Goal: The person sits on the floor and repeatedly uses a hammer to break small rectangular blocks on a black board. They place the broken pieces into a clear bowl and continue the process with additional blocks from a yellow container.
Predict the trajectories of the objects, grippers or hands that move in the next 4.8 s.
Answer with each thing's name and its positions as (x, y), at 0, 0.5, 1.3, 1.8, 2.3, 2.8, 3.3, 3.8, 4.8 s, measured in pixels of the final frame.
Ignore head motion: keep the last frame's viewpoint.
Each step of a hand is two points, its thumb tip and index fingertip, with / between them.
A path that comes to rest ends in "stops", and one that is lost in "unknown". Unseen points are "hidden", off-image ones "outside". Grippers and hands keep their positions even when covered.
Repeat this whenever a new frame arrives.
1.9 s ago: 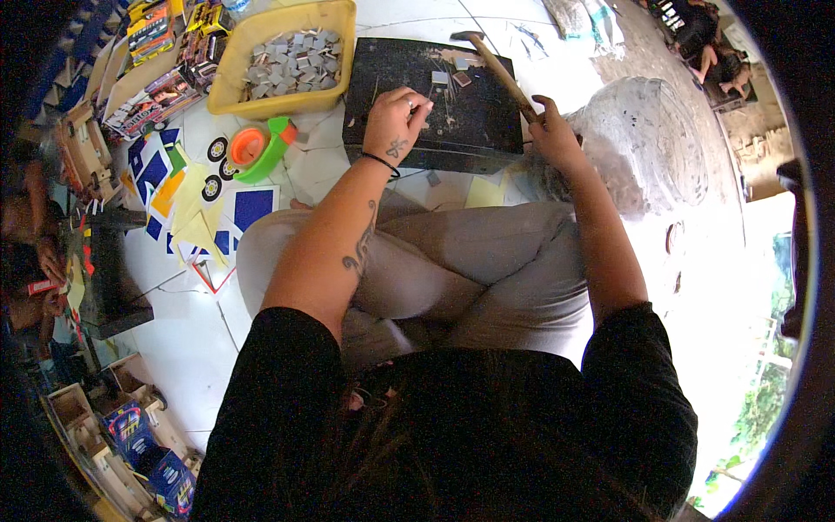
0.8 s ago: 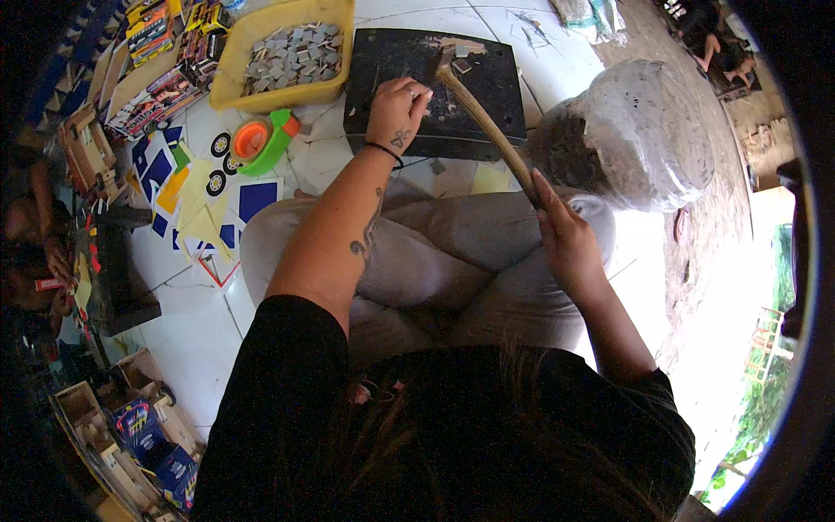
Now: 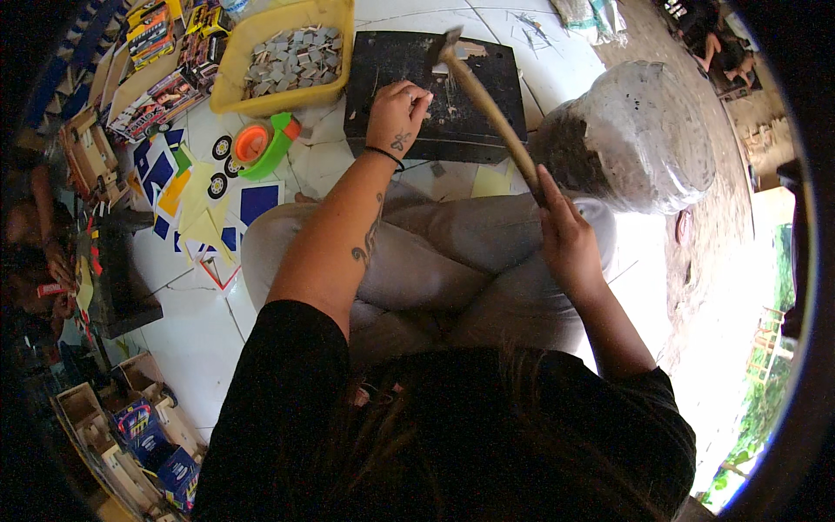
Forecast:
wooden-handled hammer: (498, 121) (522, 68) (515, 81) (515, 81) (515, 81) (515, 81) (515, 81) (515, 81) (508, 136)
small gray square block: (428, 100) (400, 84) hidden hidden hidden hidden hidden hidden hidden
small gray square block: (440, 68) (440, 68) (435, 69) (436, 104) stops
thin metal pin: hidden hidden hidden (454, 72) (439, 94) (435, 95) (434, 95) (435, 92) (437, 86)
left hand: (427, 95)/(420, 97) (400, 83)/(394, 83) (431, 76)/(429, 64) (439, 106)/(428, 101) (430, 111)/(422, 106) (430, 112)/(423, 104) (428, 113)/(422, 104) (435, 102)/(428, 102) (434, 99)/(429, 101)
right hand: (541, 216)/(544, 167) (545, 121)/(551, 107) (472, 50)/(474, 48) (460, 81)/(460, 78) (444, 93)/(446, 90) (441, 95)/(442, 94) (439, 95)/(440, 91) (473, 99)/(486, 72) (556, 234)/(560, 192)

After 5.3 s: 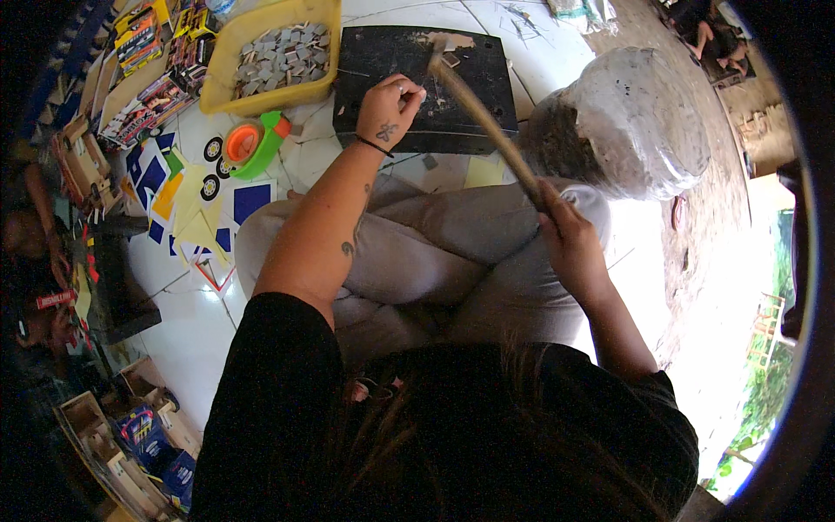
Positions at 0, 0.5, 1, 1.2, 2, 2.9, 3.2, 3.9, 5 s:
wooden-handled hammer: (491, 128) (501, 116) (493, 127) (488, 129) (502, 70) (520, 98) stops
small gray square block: (450, 59) (450, 59) (450, 59) (450, 59) (450, 59) (433, 51) (428, 49) (411, 92) (410, 93)
thin metal pin: hidden hidden hidden hidden hidden hidden hidden (435, 68) (416, 77)
left hand: (423, 93)/(418, 94) (425, 92)/(418, 93) (425, 92)/(417, 92) (424, 92)/(417, 92) (420, 65)/(415, 42) (394, 64)/(393, 42) (421, 54)/(423, 46) (415, 100)/(412, 91) (416, 102)/(410, 92)
right hand: (545, 217)/(545, 178) (548, 216)/(548, 168) (543, 227)/(539, 176) (540, 220)/(538, 172) (508, 97)/(517, 63) (430, 67)/(435, 67) (441, 78)/(446, 78) (438, 68)/(437, 68) (423, 78)/(426, 72)

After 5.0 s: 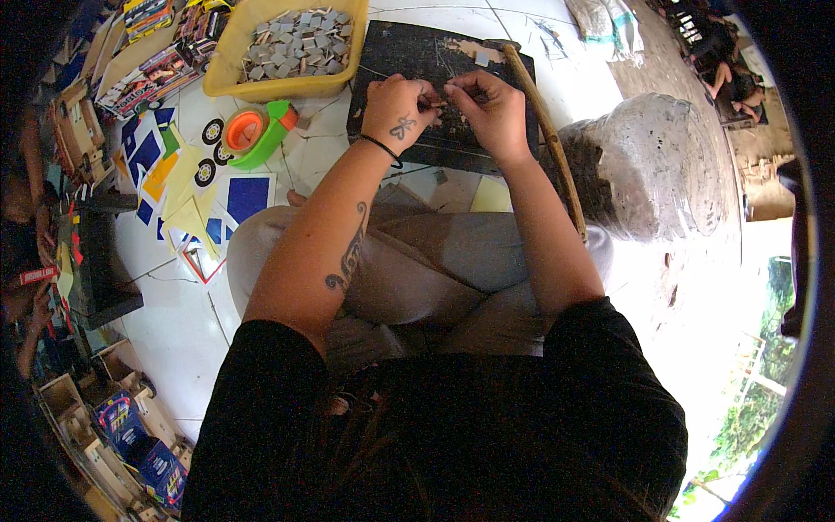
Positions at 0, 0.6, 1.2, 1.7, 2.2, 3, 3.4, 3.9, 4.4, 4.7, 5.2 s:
wooden-handled hammer: (547, 128) (547, 128) (537, 118) (528, 135) (538, 129) (490, 143) (484, 155) (518, 135) (517, 136) (515, 134) (522, 132)
small gray square block: (434, 104) (435, 102) (441, 100) (444, 103) (442, 102) (407, 105) (405, 106) (433, 95) (440, 90) stops
thin metal pin: (444, 87) (441, 88) hidden hidden hidden (426, 100) (420, 105) hidden hidden hidden hidden
left hand: (437, 113)/(432, 101) (445, 106)/(436, 96) (443, 98)/(435, 99) (443, 100)/(435, 101) (443, 103)/(437, 101) (407, 110)/(406, 103) (408, 109)/(404, 100) (432, 93)/(433, 84) (444, 88)/(436, 89) stops
right hand: (451, 90)/(455, 84) (447, 92)/(455, 82) (553, 179)/(557, 150) (558, 220)/(561, 178) (563, 217)/(569, 176) (516, 210)/(514, 165) (514, 214)/(512, 171) (535, 207)/(539, 167) (542, 213)/(545, 171) (542, 210)/(546, 163) (548, 208)/(549, 161)

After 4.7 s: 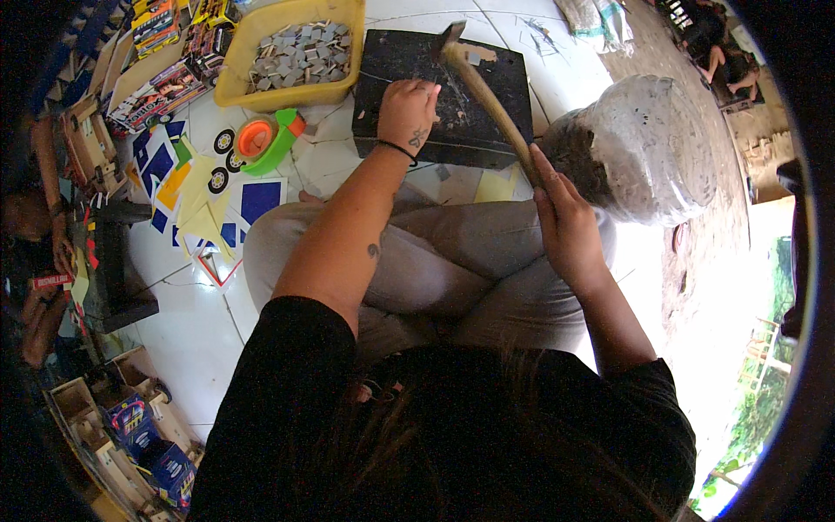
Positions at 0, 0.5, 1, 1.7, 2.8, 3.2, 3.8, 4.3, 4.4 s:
wooden-handled hammer: (501, 117) (506, 114) (526, 106) (543, 143) stops
small gray square block: (436, 89) (435, 92) (438, 100) (366, 47) hidden hidden hidden hidden hidden
small gray square block: (474, 59) (474, 59) (474, 59) (477, 59) (422, 86) (435, 100) stops
thin metal pin: hidden hidden hidden hidden (460, 55) (468, 77) (447, 83) (442, 95) (442, 90)
left hand: (439, 88)/(430, 92) (439, 91)/(428, 94) (438, 99)/(432, 95) (376, 50)/(355, 45) (420, 91)/(417, 83) (434, 112)/(431, 99) stops
right hand: (538, 192)/(537, 147) (544, 189)/(540, 144) (554, 176)/(555, 133) (477, 68)/(485, 51) (455, 63)/(466, 61) (467, 90)/(465, 89) (448, 88)/(453, 87) stops

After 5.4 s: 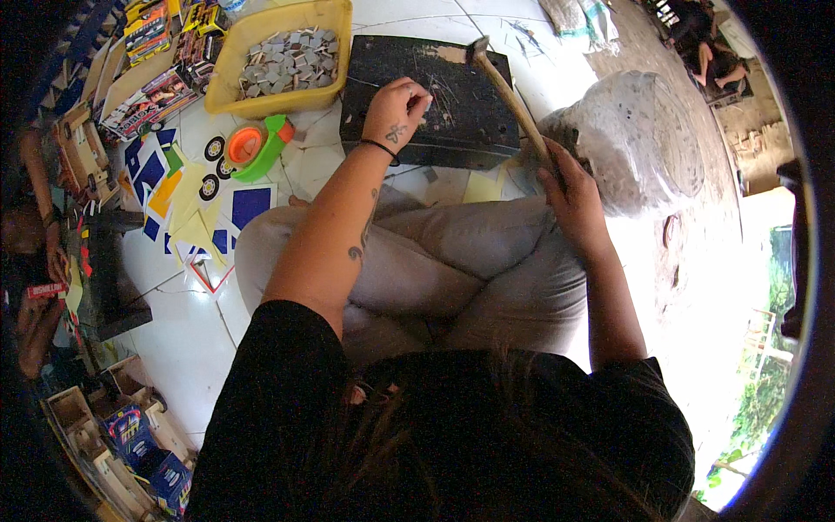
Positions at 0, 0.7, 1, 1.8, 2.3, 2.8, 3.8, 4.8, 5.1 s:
wooden-handled hammer: (523, 117) (482, 138) (489, 123) (503, 116) (505, 117) (487, 141) (478, 133) (475, 122) (504, 113)
small gray square block: (428, 99) (426, 104) (427, 101) (428, 104) (426, 104) (393, 113) (385, 106) (385, 98) (385, 105)
thin metal pin: hidden hidden hidden hidden hidden hidden (400, 97) (397, 82) (390, 73)
left hand: (429, 99)/(423, 100) (429, 100)/(424, 101) (429, 101)/(423, 99) (430, 101)/(423, 104) (429, 98)/(423, 99) (396, 116)/(388, 106) (384, 111)/(385, 104) (385, 100)/(383, 91) (388, 92)/(385, 88)
right hand: (545, 173)/(548, 137) (520, 176)/(513, 137) (526, 173)/(520, 131) (530, 173)/(524, 129) (529, 173)/(528, 133) (493, 186)/(493, 151) (484, 184)/(485, 149) (489, 177)/(491, 139) (504, 163)/(512, 127)

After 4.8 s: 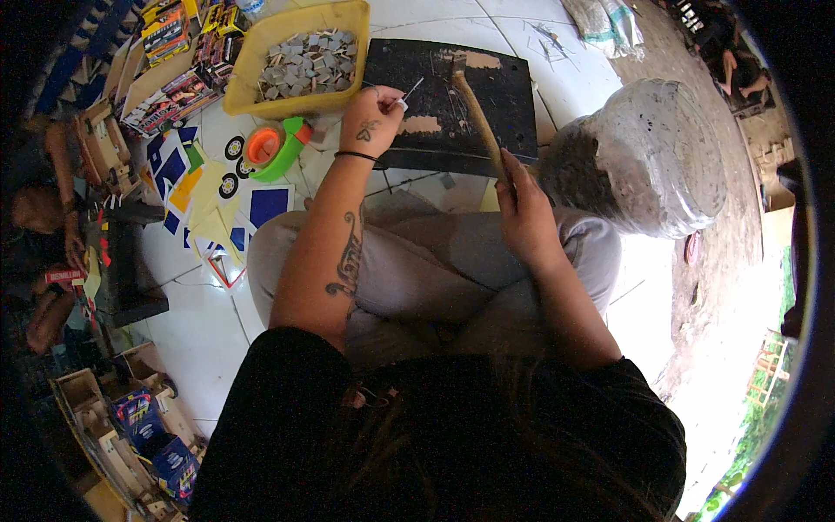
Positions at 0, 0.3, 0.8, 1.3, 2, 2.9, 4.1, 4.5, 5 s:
wooden-handled hammer: (485, 133) (518, 123) (503, 175) (503, 175) (503, 175) (503, 175) (488, 144) (493, 137) (501, 127)
small gray square block: (402, 103) (400, 111) (433, 118) (455, 110) (458, 112) (449, 129) (437, 101) stops
thin metal pin: (414, 87) (405, 78) (451, 95) (462, 102) (464, 104) (461, 111) hidden hidden hidden
left hand: (402, 105)/(400, 96) (404, 98)/(401, 94) (438, 118)/(440, 107) (459, 113)/(455, 122) (461, 114)/(456, 118) (449, 134)/(451, 119) (440, 100)/(430, 102) stops
right hand: (504, 187)/(507, 148) (521, 173)/(531, 135) (460, 93)/(462, 88) (469, 101)/(469, 99) (471, 100)/(465, 102) (474, 113)/(486, 105) (539, 220)/(533, 172) (538, 214)/(537, 164) (539, 214)/(538, 165)

